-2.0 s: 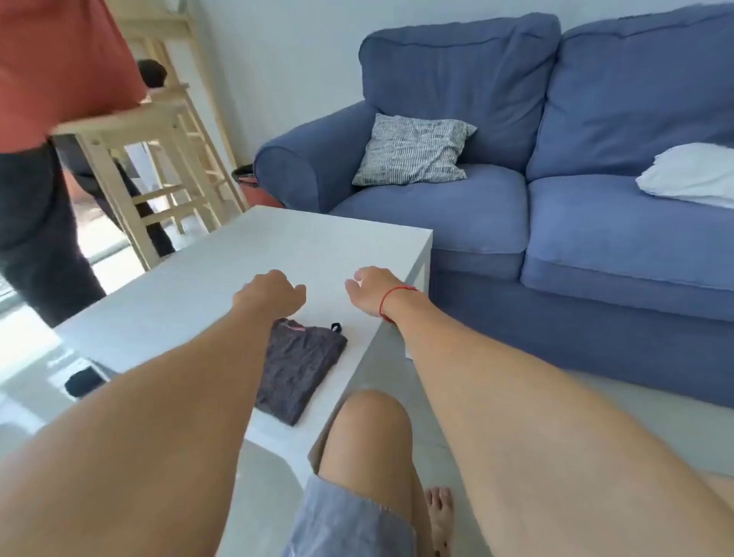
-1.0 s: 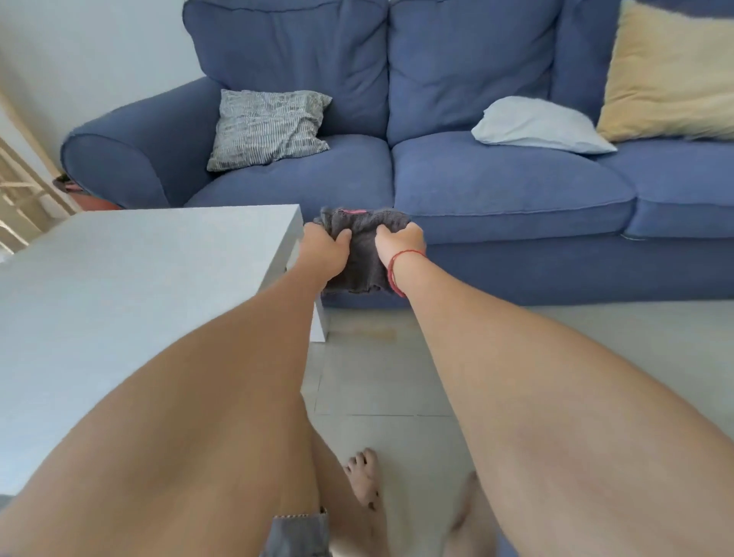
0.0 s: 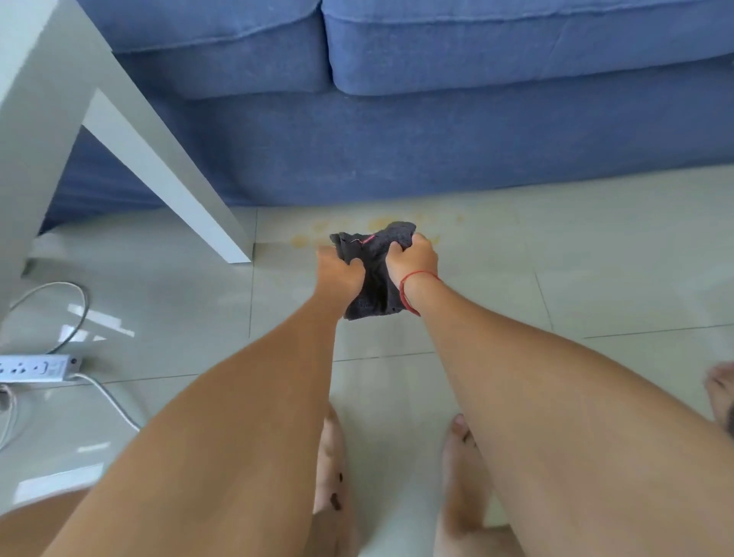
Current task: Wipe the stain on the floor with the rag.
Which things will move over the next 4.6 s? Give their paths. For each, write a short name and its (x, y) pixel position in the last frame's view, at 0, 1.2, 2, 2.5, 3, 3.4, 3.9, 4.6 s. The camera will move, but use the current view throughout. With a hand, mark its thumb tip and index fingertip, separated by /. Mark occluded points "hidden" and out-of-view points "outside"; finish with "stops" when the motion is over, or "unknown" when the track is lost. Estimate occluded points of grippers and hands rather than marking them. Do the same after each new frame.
dark gray rag: (374, 271) (393, 290) (398, 274) (351, 278) (351, 256) (369, 281) (349, 246) (356, 244)
left hand: (352, 262)/(347, 259) (319, 274)/(291, 264) (296, 269)/(271, 257) stops
right hand: (398, 243)/(405, 242) (370, 280)/(375, 263) (375, 265)/(379, 248) (328, 279)/(326, 265) (325, 251)/(327, 232) (349, 282)/(345, 265) (323, 244)/(324, 227) (327, 238)/(331, 221)

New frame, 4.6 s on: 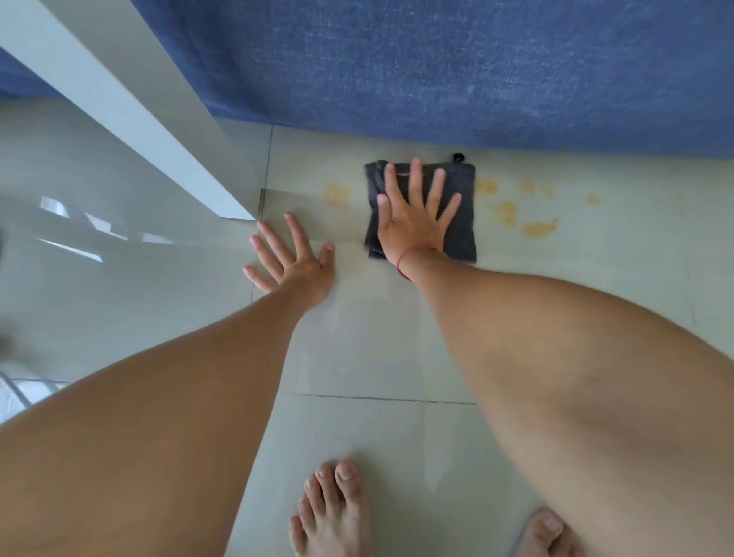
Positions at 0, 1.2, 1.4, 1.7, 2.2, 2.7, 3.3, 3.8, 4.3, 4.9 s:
dark gray rag: (421, 211) (410, 247) (418, 251) (398, 219) (379, 255) (366, 218) (469, 262) (472, 201) (505, 260) (454, 190)
left hand: (325, 242)/(288, 214) (323, 244)/(281, 217) (296, 250)/(231, 235) (298, 250)/(237, 229) (283, 251)/(241, 229) (283, 251)/(239, 228) (359, 226)/(339, 193) (394, 211)/(371, 178) (393, 212)/(372, 179) (386, 212)/(368, 179)
right hand: (381, 198)/(388, 167) (374, 251)/(371, 218) (385, 250)/(381, 217) (359, 209)/(366, 176) (344, 267)/(338, 231) (315, 224)/(318, 186) (425, 267)/(452, 225) (437, 193)/(458, 160) (471, 265)/(472, 229) (415, 181)/(428, 148)

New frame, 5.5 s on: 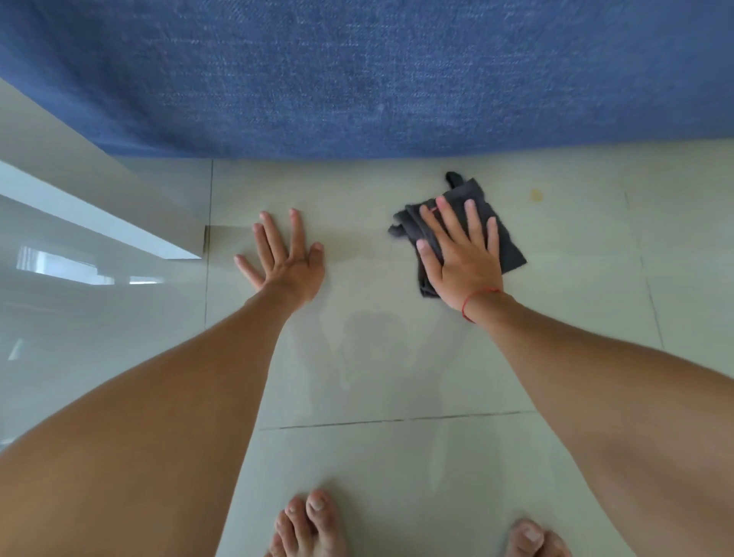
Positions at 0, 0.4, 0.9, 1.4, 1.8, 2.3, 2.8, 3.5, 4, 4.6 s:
dark gray rag: (459, 238) (391, 225) (533, 266) (474, 214) (539, 246) (461, 206) (506, 234) (405, 252) (430, 215) (403, 263)
left hand: (315, 243)/(293, 209) (314, 244)/(294, 208) (402, 225)/(380, 191) (401, 226)/(381, 192) (398, 225)/(380, 192) (400, 225)/(379, 190) (314, 232)/(289, 200) (294, 228)/(269, 195) (283, 243)/(266, 212) (285, 246)/(266, 216)
right hand: (424, 241)/(427, 208) (349, 234)/(356, 198) (501, 261)/(512, 231) (431, 213)/(441, 183) (508, 254)/(503, 223) (418, 204)/(429, 173) (469, 239)/(486, 203) (375, 267)/(376, 232) (394, 201)/(415, 174) (371, 257)/(390, 225)

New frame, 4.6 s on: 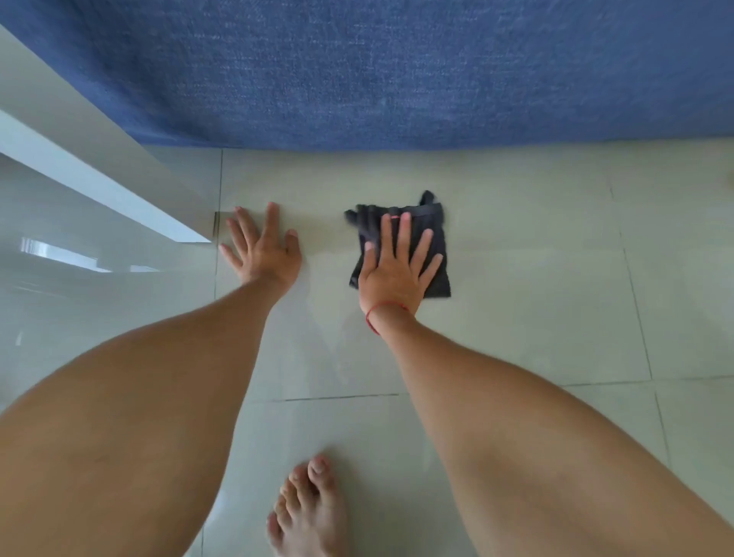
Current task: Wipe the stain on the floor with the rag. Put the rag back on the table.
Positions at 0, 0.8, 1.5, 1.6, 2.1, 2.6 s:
dark gray rag: (400, 250) (405, 259) (431, 210) (451, 155) hidden hidden
left hand: (290, 232)/(271, 205) (399, 256)/(359, 244) (413, 195)/(374, 183) (429, 132)/(377, 124) unknown
right hand: (371, 244)/(389, 214) (420, 250)/(438, 248) (468, 176)/(485, 167) (503, 110)/(525, 108) unknown

